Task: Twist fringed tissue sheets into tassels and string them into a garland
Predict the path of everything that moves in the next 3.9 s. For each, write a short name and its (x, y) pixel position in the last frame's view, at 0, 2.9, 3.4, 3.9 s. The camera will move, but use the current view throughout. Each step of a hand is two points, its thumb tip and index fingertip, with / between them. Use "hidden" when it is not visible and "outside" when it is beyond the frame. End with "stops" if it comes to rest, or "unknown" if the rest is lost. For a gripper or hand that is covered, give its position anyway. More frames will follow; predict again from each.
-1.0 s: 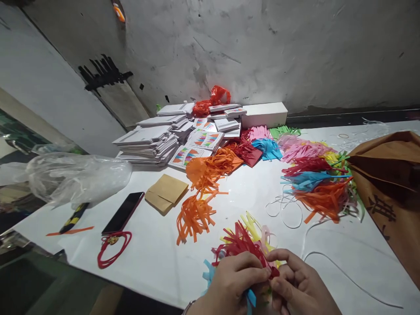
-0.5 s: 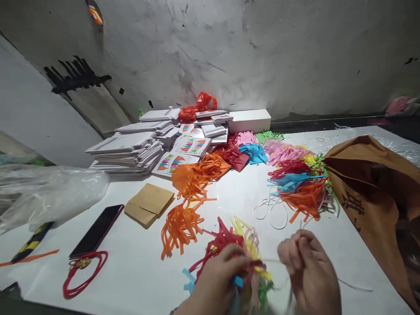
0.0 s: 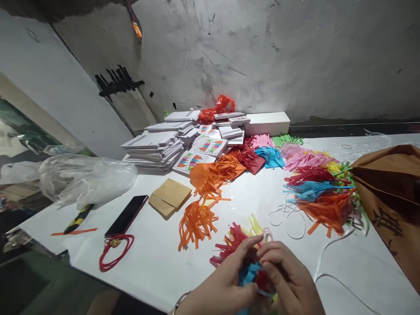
blue tissue tassel: (248, 276) (248, 296) (247, 294) (245, 292)
left hand: (251, 292)/(264, 239) (254, 268)/(258, 262) (250, 267)/(254, 261) (253, 262)/(253, 255)

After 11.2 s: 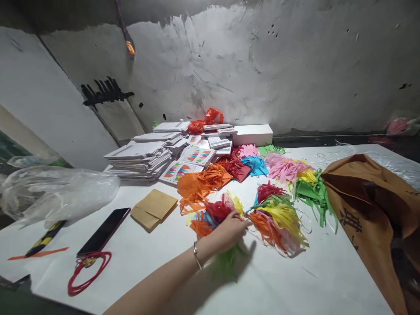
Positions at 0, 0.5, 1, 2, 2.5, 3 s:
multicolored tissue tassel bunch: (217, 226) (214, 223) (208, 227) (203, 225) (201, 224) (199, 226)
second multicolored tassel bunch: (276, 219) (249, 207) stops
blue tissue tassel: (209, 219) (201, 212) (197, 216) (188, 219) (184, 220) (183, 221)
white string: hidden (293, 251) (257, 271) (285, 210) (278, 235) (241, 253)
left hand: (247, 233)/(254, 230) (181, 183)/(182, 182) (185, 185)/(185, 191) unknown

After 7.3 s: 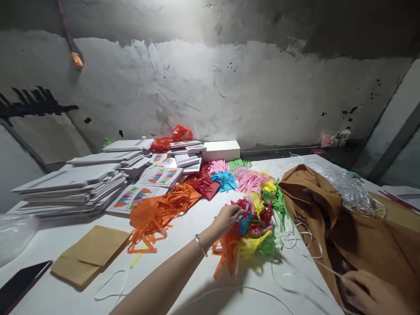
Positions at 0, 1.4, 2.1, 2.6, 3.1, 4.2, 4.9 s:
multicolored tissue tassel bunch: (244, 232) (199, 281) (220, 264) (226, 263) (222, 294) (156, 251) (185, 303)
blue tissue tassel: (244, 224) (183, 284) (214, 255) (229, 244) (219, 298) hidden hidden
white string: (308, 258) (279, 306) (278, 289) (287, 252) (294, 309) hidden (298, 287)
left hand: (245, 212)/(245, 219) (181, 238)/(185, 241) (211, 224)/(214, 232) (232, 295)/(239, 293) (243, 259)/(250, 250) (177, 213)/(173, 222) (212, 243)/(207, 253)
right hand: (333, 276)/(331, 276) (250, 258)/(249, 264) (239, 220)/(242, 232) (232, 278)/(245, 295) (250, 254)/(263, 271) unknown

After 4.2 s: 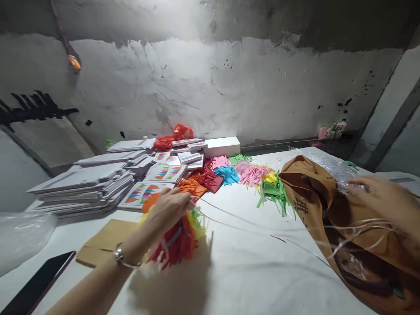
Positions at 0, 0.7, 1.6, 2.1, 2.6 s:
multicolored tissue tassel bunch: (174, 232) (204, 270) (219, 273) (229, 272) (238, 270)
left hand: (189, 200)/(185, 208) (222, 224)/(218, 232) (232, 270)/(230, 227) (230, 292)/(224, 230) outside/(236, 238)

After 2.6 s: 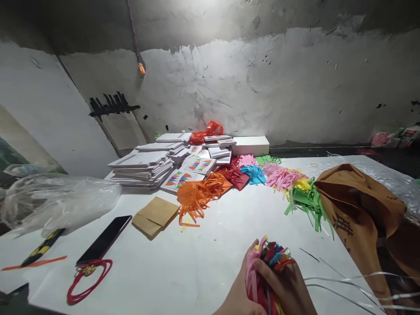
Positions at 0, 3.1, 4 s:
multicolored tissue tassel bunch: (268, 273) hidden (253, 264)
white string: (345, 283) (261, 283) (255, 245)

